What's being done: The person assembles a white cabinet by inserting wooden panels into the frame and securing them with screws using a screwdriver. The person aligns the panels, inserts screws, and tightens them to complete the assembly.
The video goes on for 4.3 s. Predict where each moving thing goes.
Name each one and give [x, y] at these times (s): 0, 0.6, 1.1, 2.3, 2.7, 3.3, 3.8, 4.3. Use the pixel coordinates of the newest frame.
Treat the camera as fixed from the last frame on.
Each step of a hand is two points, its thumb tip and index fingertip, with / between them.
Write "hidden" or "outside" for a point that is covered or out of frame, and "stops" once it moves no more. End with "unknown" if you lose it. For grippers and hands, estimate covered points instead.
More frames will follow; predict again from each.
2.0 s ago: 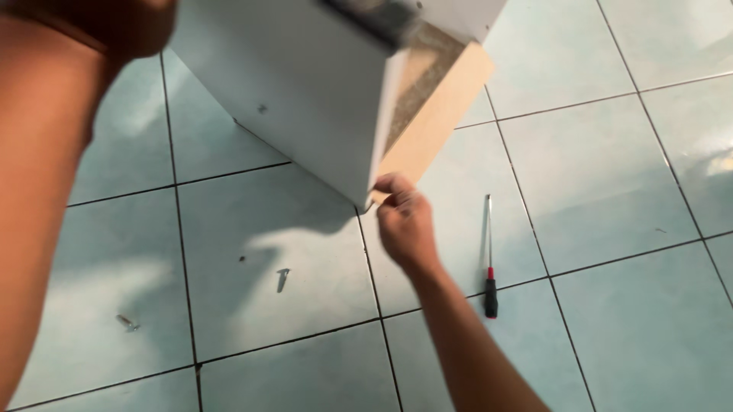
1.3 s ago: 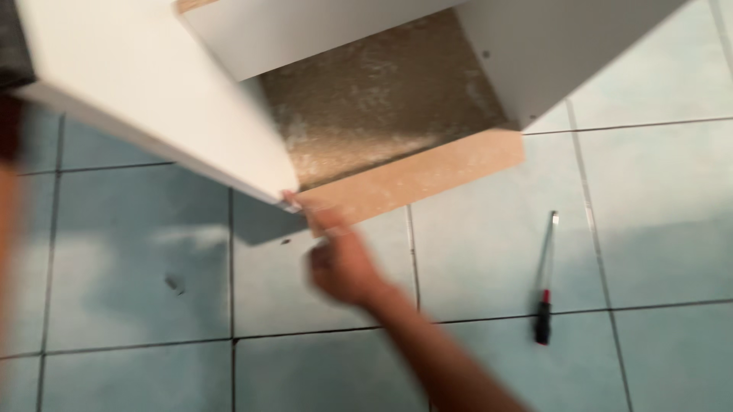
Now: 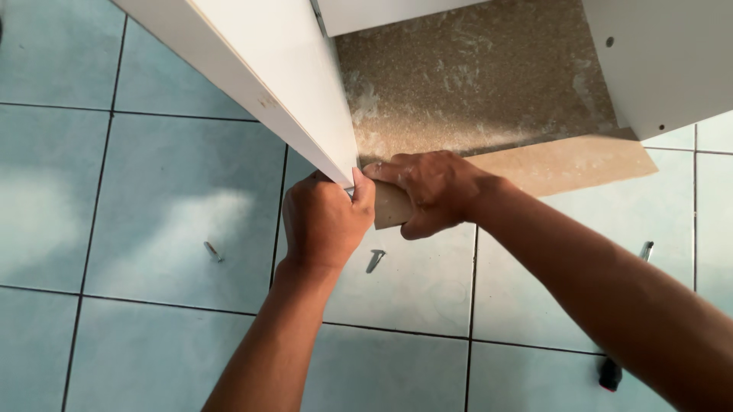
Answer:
narrow wooden panel: [513, 174] [515, 170] [521, 169] [505, 171] [503, 155] [500, 172] [503, 176] [492, 162]
white cabinet frame: [458, 69] [464, 74] [475, 72] [461, 104] [459, 101] [470, 113] [469, 117] [461, 113]
right hand: [405, 227]/[366, 168] [416, 230]/[375, 179] [416, 225]/[376, 162] [418, 225]/[382, 183] [424, 203]/[389, 160] [416, 219]/[381, 170] [422, 224]/[388, 179] [414, 210]/[378, 159]

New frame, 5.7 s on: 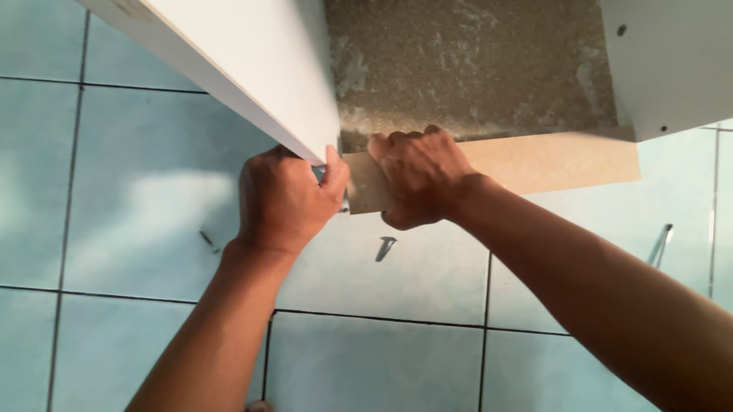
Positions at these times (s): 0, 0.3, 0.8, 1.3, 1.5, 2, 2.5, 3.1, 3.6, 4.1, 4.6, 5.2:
narrow wooden panel: [493, 167] [412, 100] [482, 164] [490, 225] [486, 234] [497, 220] [568, 240] [453, 235] [416, 235] [413, 234] [411, 242] [431, 245]
red and black screwdriver: [662, 250] [662, 250] [662, 250] [662, 250] [662, 250] [662, 250] [662, 250] [662, 250] [662, 250] [662, 250] [662, 250] [721, 292]
white cabinet frame: [464, 57] [477, 19] [480, 28] stops
left hand: [333, 146]/[321, 164] [324, 133]/[308, 162] [331, 147]/[314, 142] [364, 213]/[362, 193] [432, 256]/[418, 210] [432, 257]/[424, 193] [425, 257]/[431, 200] [398, 256]/[401, 202] [393, 258]/[394, 206] [395, 259]/[396, 203] [388, 257]/[394, 207] [605, 201]/[590, 157]
right hand: [396, 203]/[390, 159] [432, 158]/[424, 96] [381, 208]/[377, 131] [384, 299]/[374, 218] [496, 212]/[503, 176] [634, 213]/[658, 176] [693, 303]/[712, 214] [578, 251]/[585, 221] [620, 152]/[636, 131] [618, 128]/[623, 134] [588, 190]/[588, 185] [643, 303]/[655, 305]

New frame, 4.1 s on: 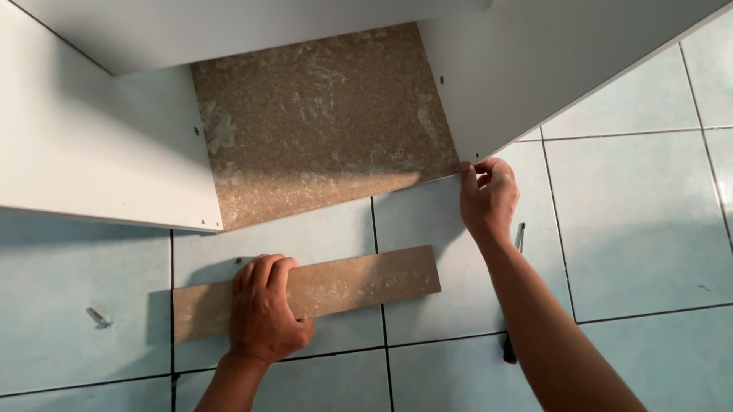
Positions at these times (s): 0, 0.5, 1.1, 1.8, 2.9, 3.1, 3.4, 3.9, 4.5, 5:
red and black screwdriver: [510, 347] [510, 347] [580, 295] [633, 240] [637, 223] [637, 223] [653, 219] [627, 223] [640, 227] [601, 222]
left hand: [303, 316]/[295, 262] [295, 315]/[292, 267] [470, 228]/[450, 195] [452, 229]/[441, 212] [448, 226]/[443, 217] [448, 227]/[444, 218] [443, 225]/[440, 218] [445, 225]/[441, 217] [444, 225]/[441, 219] [456, 219]/[449, 208]
right hand: [466, 168]/[471, 172] [454, 221]/[455, 217] [523, 306]/[533, 306] [546, 261]/[547, 253] [545, 239]/[551, 237] [547, 235]/[547, 244] [566, 237]/[564, 225] [558, 213]/[550, 228] [554, 219]/[553, 237] [541, 220]/[538, 221]

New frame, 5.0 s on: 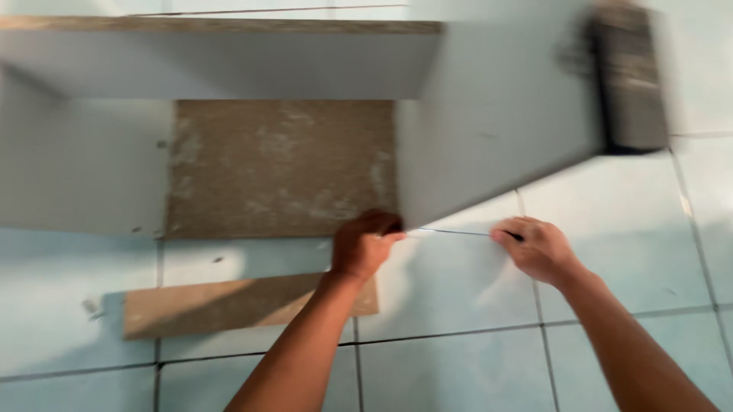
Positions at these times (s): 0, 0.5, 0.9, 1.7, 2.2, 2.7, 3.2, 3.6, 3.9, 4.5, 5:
red and black screwdriver: [481, 235] [493, 227] [470, 294] [314, 269] [329, 250] [330, 250] [330, 247] [362, 247] [364, 247] [281, 296] [292, 305]
small dark screw: hidden hidden hidden [392, 234] [392, 234] [392, 234] [392, 234] [414, 259] [424, 280] [455, 303] [408, 295]
left hand: [405, 233]/[397, 221] [411, 235]/[403, 223] [397, 241]/[390, 223] [307, 278]/[305, 280] [323, 256]/[320, 257] [322, 255]/[321, 254] [320, 252]/[311, 259] [347, 255]/[341, 256] [358, 248]/[348, 253] [277, 298]/[269, 292] [300, 333]/[294, 272]
right hand: [496, 232]/[495, 233] [507, 227]/[509, 227] [485, 310]/[486, 319] [404, 259]/[415, 240] [406, 244]/[403, 233] [407, 245]/[404, 234] [407, 244]/[405, 241] [404, 250]/[407, 257] [423, 255]/[429, 270] [444, 297]/[444, 292] [404, 298]/[408, 289]

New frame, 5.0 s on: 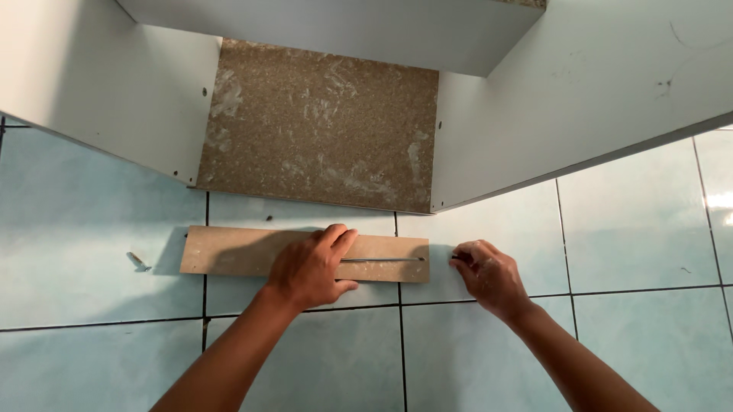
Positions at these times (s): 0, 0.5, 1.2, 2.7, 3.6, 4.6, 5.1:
narrow wooden panel: [305, 252] [316, 257] [366, 242] [340, 208] [332, 206] [322, 185] [305, 199]
red and black screwdriver: [349, 261] [349, 258] hidden [170, 176] [172, 171] [163, 170] [156, 179]
small dark screw: [460, 257] hidden hidden hidden [446, 263] stops
left hand: [355, 288]/[352, 230] [347, 285]/[356, 240] [226, 248]/[227, 245] [202, 201]/[196, 167] [202, 202]/[193, 170] [196, 200]/[188, 168] [193, 196]/[183, 166]
right hand: [453, 262]/[457, 253] [437, 284]/[430, 263] [461, 265]/[447, 243] [429, 246]/[438, 228] [437, 232]/[443, 210] [435, 216]/[434, 195] [429, 219]/[419, 201]

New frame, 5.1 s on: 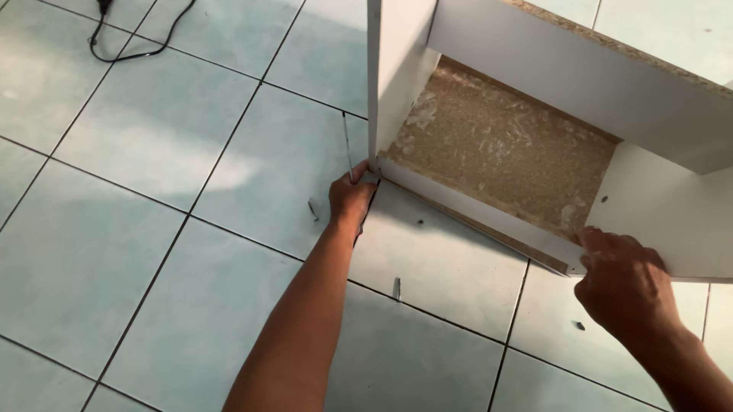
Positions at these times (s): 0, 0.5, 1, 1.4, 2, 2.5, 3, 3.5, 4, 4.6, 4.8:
narrow wooden panel: [475, 214] [470, 215] [468, 214] [462, 217] [471, 212] [460, 210] [466, 211] [471, 208] [475, 206] [466, 202] [470, 196]
red and black screwdriver: [349, 167] [348, 167] [350, 168] [355, 162] [371, 279] [362, 290] [362, 290] [362, 290] [362, 290] hidden hidden
white cabinet frame: [521, 126] [521, 126] [521, 126] [521, 126] [521, 126] [521, 126] [517, 136] [513, 135] [518, 133] [503, 130] [509, 122]
left hand: [374, 187]/[372, 163] [375, 179]/[371, 165] [374, 183]/[368, 162] [374, 177]/[364, 165] [446, 266]/[451, 241] [519, 243]/[519, 235] [522, 240]/[523, 233] [525, 231]/[523, 223] [527, 217]/[521, 214] [522, 217]/[525, 215] [524, 221]/[530, 218]
right hand: [594, 267]/[584, 248] [566, 264]/[564, 247] [563, 264]/[564, 246] [555, 263]/[558, 256] [551, 254]/[556, 248] [621, 271]/[646, 267] [643, 237]/[641, 252] [639, 235]/[629, 249] [639, 236]/[633, 245] [605, 226]/[605, 230] [605, 235]/[588, 243]

